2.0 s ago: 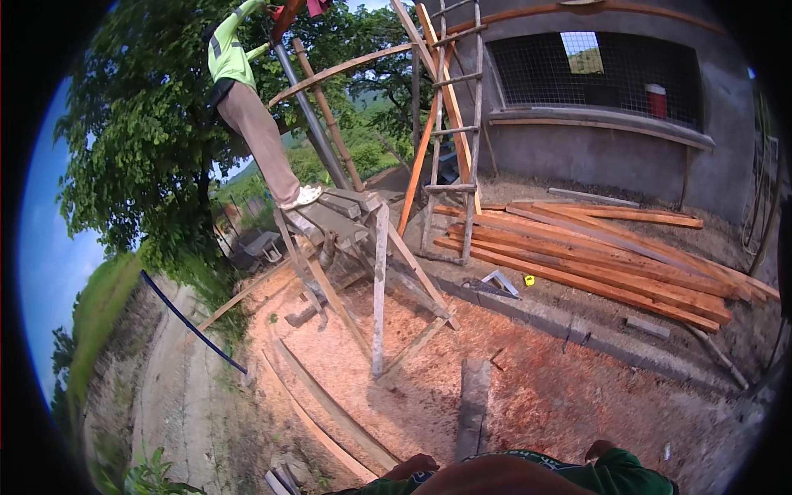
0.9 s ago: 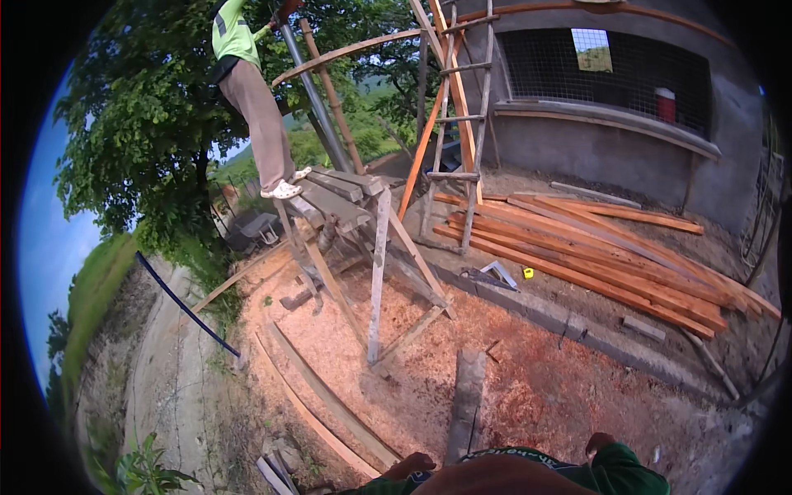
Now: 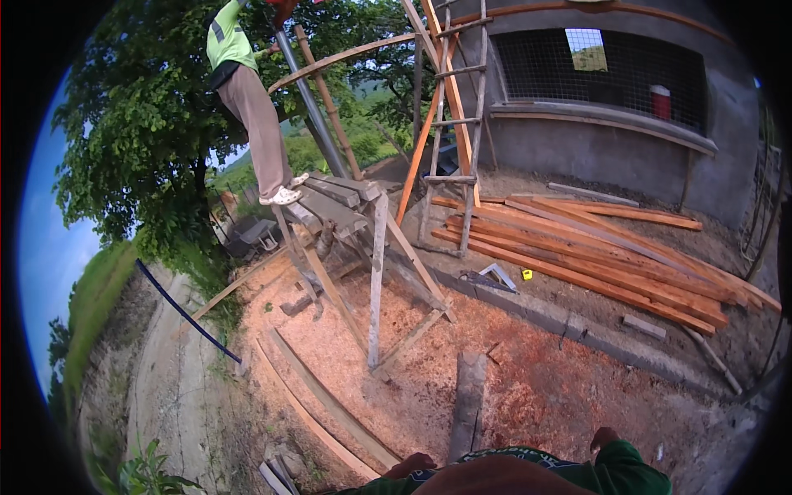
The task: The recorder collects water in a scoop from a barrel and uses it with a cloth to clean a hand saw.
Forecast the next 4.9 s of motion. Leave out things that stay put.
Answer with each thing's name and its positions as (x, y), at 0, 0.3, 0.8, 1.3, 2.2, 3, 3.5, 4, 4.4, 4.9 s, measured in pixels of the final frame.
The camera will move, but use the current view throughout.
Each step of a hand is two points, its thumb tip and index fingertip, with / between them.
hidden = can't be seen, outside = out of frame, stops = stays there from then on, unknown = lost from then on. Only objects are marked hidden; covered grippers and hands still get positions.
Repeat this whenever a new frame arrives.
red plastic water scoop: hidden hidden (266, 17) (266, 17) (266, 17) (266, 17) (343, 81) (437, 182) (495, 257) (627, 323)
left hand: (439, 466)/(434, 464) (439, 473)/(433, 470) (433, 474)/(429, 471) (435, 466)/(430, 463) (407, 371)/(404, 374) (288, 182)/(292, 193) unknown
right hand: (592, 453)/(598, 446) (594, 457)/(596, 451) (580, 448)/(586, 443) (586, 452)/(588, 445) (599, 453)/(594, 453) (610, 439)/(607, 437) (578, 470)/(576, 471) (579, 487)/(579, 491) outside outside

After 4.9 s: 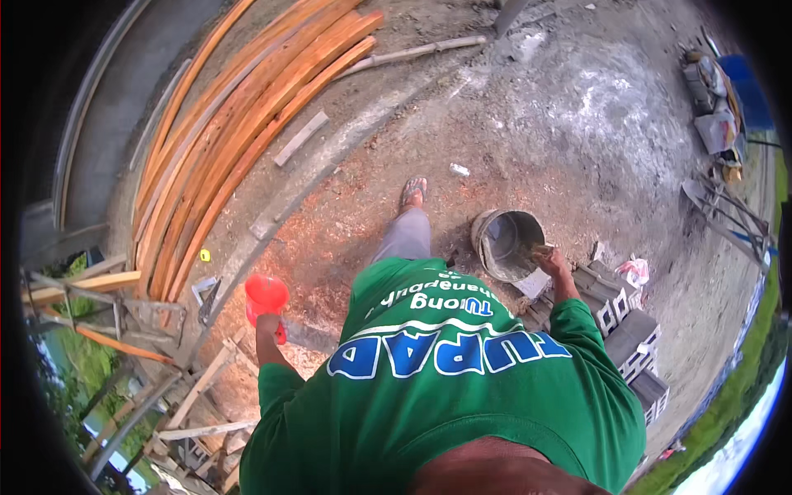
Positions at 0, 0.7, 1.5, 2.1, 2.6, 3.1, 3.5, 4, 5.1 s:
red plastic water scoop: (266, 298) (504, 46) (609, 5) outside outside hidden hidden hidden hidden
left hand: (280, 321)/(283, 320) (453, 58)/(453, 62) (584, 11)/(580, 12) outside outside outside unknown
right hand: (530, 255)/(533, 251) (528, 282)/(524, 283) (655, 132)/(655, 140) (679, 76)/(680, 84) (688, 46)/(687, 50) (697, 52)/(697, 57) unknown

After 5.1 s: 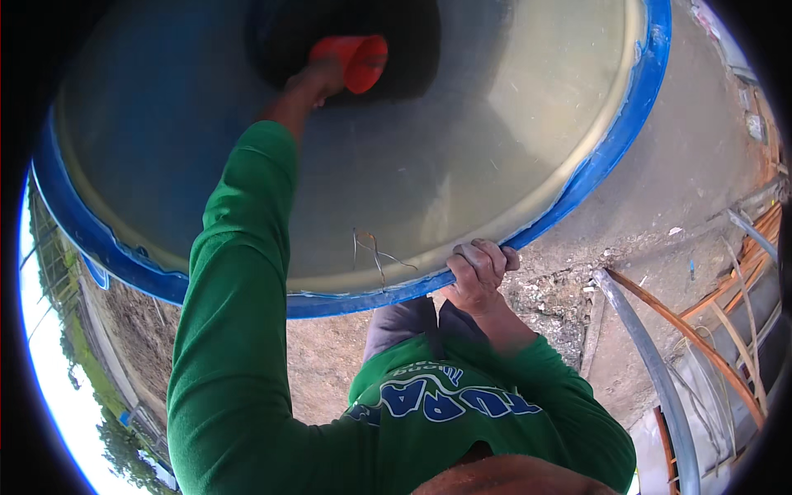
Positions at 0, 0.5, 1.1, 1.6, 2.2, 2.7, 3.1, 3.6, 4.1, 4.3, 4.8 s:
red plastic water scoop: (353, 62) (349, 60) outside hidden hidden (637, 254) (646, 363) (676, 383) (714, 299) (737, 258) (755, 241)
left hand: (337, 84)/(330, 90) (357, 78)/(353, 77) outside unknown
right hand: (442, 267)/(451, 261) (445, 304)/(443, 301) (374, 235)/(359, 215) (183, 79)/(175, 59) (266, 103)/(254, 53) (573, 214)/(568, 190) (617, 294)/(618, 284) (667, 390)/(667, 379) (708, 314)/(712, 303) (733, 272)/(736, 259) (752, 252)/(753, 247)

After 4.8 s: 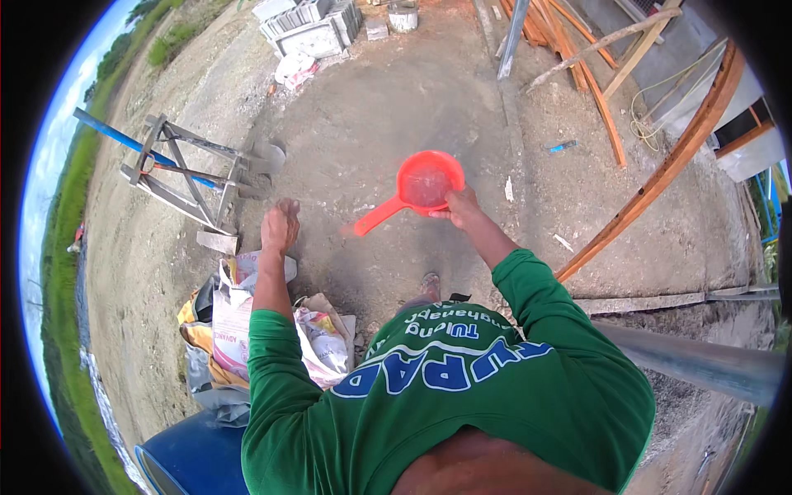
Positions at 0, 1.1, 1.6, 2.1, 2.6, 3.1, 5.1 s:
red plastic water scoop: (428, 183) (480, 89) (472, 51) (466, 3) outside outside hidden
left hand: (296, 214)/(293, 216) (308, 113)/(306, 119) (341, 17)/(338, 18) (368, 16)/(365, 18) outside outside outside
right hand: (443, 193)/(443, 178) (483, 92)/(488, 94) (471, 50)/(476, 54) (466, 3)/(472, 4) outside outside outside

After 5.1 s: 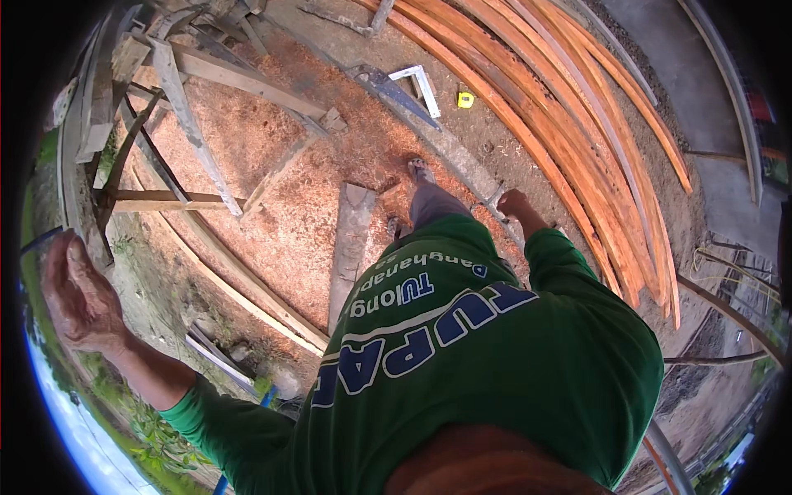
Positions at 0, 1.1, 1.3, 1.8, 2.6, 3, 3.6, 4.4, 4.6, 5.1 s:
hand saw with dark handle: (396, 94) (388, 92) (387, 94) (357, 154) (489, 397) (576, 301) (551, 318) (568, 380) (584, 368) (617, 430)
metal L-shaped carpenter's square: (421, 79) (423, 85) (422, 77) (468, 69) (342, 273) (374, 366) (419, 447) (418, 472) stops
left hand: (68, 246)/(64, 239) (357, 82)/(358, 73) (352, 79)/(353, 71) (330, 181)/(318, 180) (502, 403)/(507, 404) (584, 335)/(587, 317) (552, 337)/(561, 328) (565, 390)/(567, 382) (585, 378)/(586, 369) (611, 442)/(613, 439)
right hand: (499, 210)/(500, 206) (434, 114)/(436, 117) (436, 107)/(435, 108) (483, 103)/(482, 103) (353, 239)/(352, 239) (362, 349)/(362, 350) (423, 448)/(424, 446) (423, 410)/(421, 406) (459, 432)/(453, 429) (490, 430)/(486, 428)

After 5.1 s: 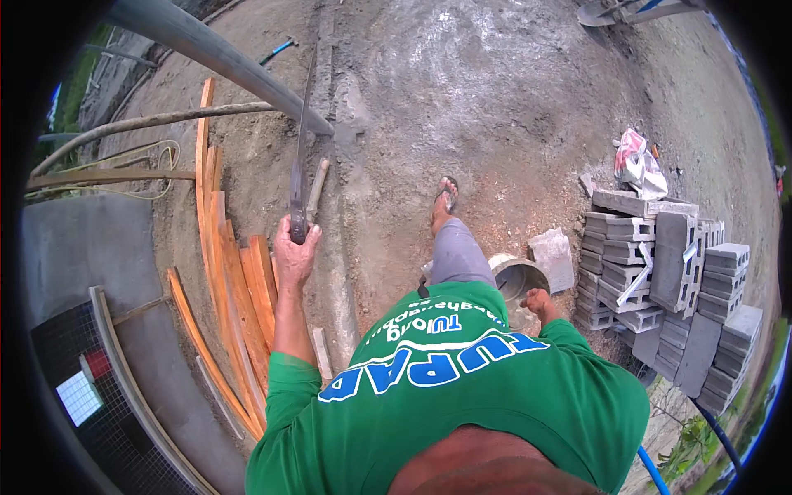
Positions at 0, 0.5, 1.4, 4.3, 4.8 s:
hand saw with dark handle: (299, 173) outside outside hidden hidden
left hand: (315, 226)/(308, 226) (312, 10)/(318, 10) outside unknown
right hand: (519, 305)/(523, 296) (511, 75)/(513, 72) (493, 10)/(489, 13) unknown

